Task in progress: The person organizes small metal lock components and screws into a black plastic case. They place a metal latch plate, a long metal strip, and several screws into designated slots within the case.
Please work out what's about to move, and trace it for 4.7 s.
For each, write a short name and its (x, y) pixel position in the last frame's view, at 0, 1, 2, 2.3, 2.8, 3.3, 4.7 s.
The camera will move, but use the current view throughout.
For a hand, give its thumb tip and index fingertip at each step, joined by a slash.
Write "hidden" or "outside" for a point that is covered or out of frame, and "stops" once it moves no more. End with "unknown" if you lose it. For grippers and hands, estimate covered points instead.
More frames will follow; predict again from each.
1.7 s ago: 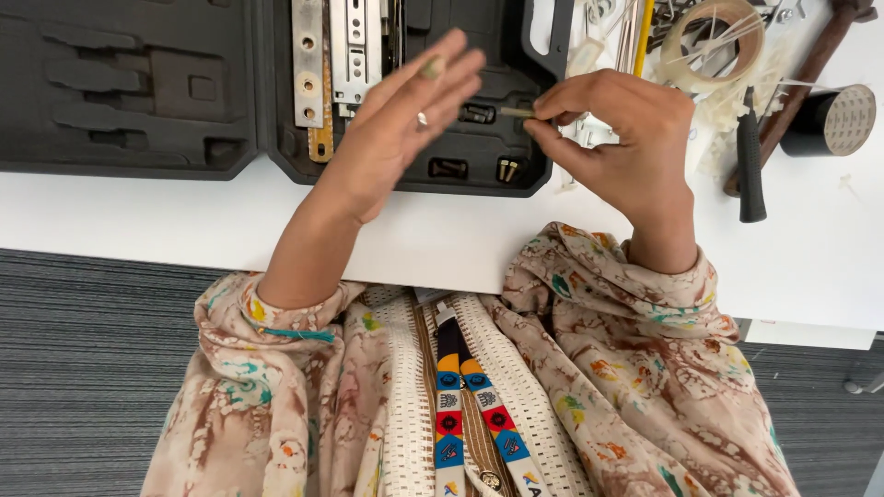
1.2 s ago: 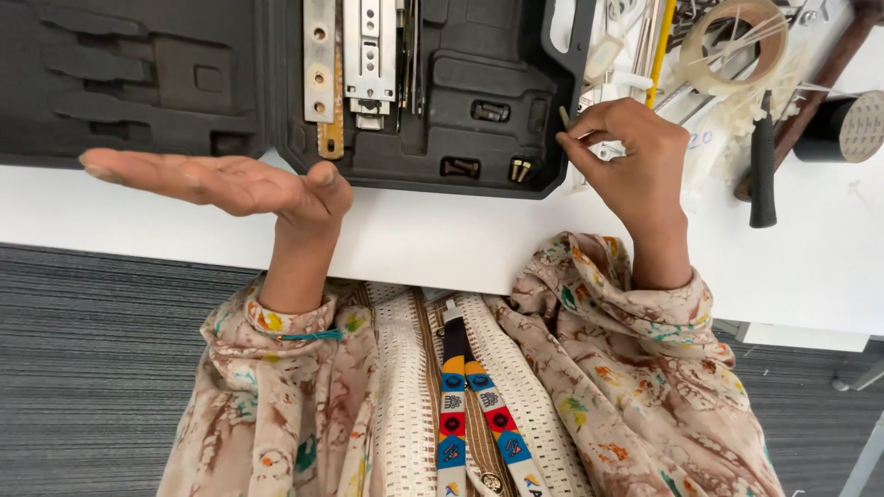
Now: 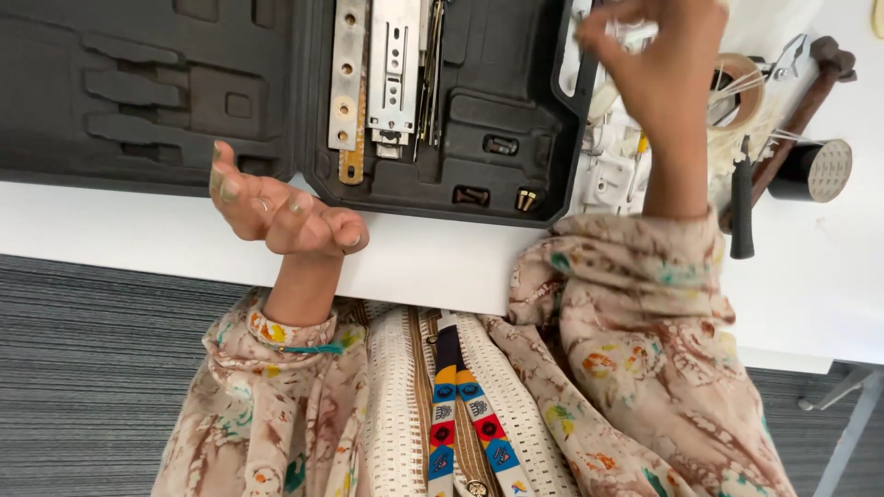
short brass-colored bolt: (576, 93) (545, 160) stops
left hand: (341, 234)/(304, 191) (340, 235)/(314, 181) (339, 225)/(305, 172) (341, 220)/(309, 168) (341, 224)/(308, 170) (340, 223)/(306, 170) (345, 219)/(318, 169)

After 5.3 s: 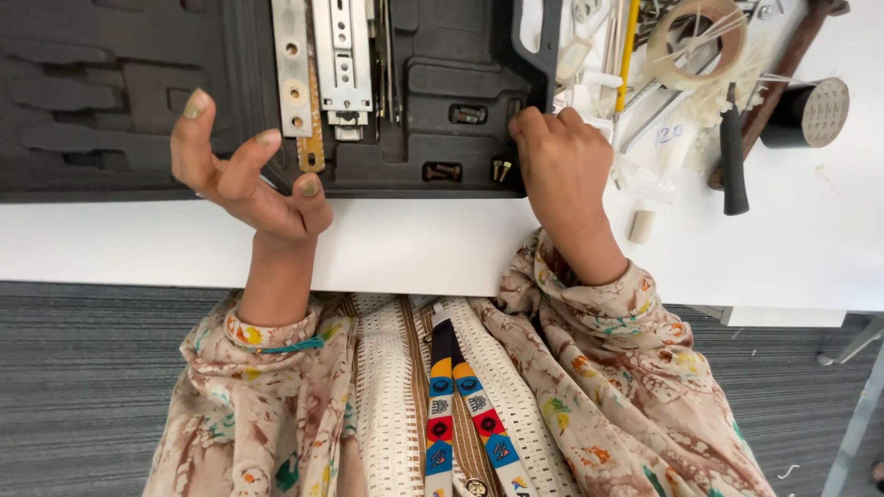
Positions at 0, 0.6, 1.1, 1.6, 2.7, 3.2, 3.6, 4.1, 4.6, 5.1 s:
long dark metal screw: hidden hidden hidden hidden hidden outside outside outside (509, 36) (449, 70)
left hand: (305, 186)/(269, 139) (293, 152)/(263, 127) (308, 170)/(262, 141) (258, 155)/(223, 137) (254, 146)/(231, 122) (249, 88)/(233, 1) (236, 93)/(216, 0) (537, 44)/outside (445, 37)/(460, 30) (432, 27)/(437, 21)
right hand: (518, 130)/(524, 133) outside outside outside outside outside outside outside (476, 64)/(494, 30) outside

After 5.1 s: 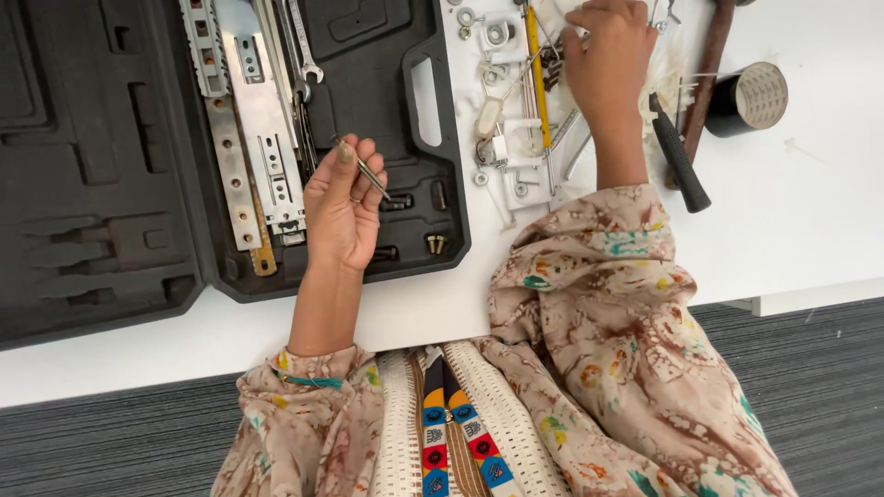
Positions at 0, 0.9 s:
right hand: (570, 34)/(571, 18) (538, 42)/(538, 36)

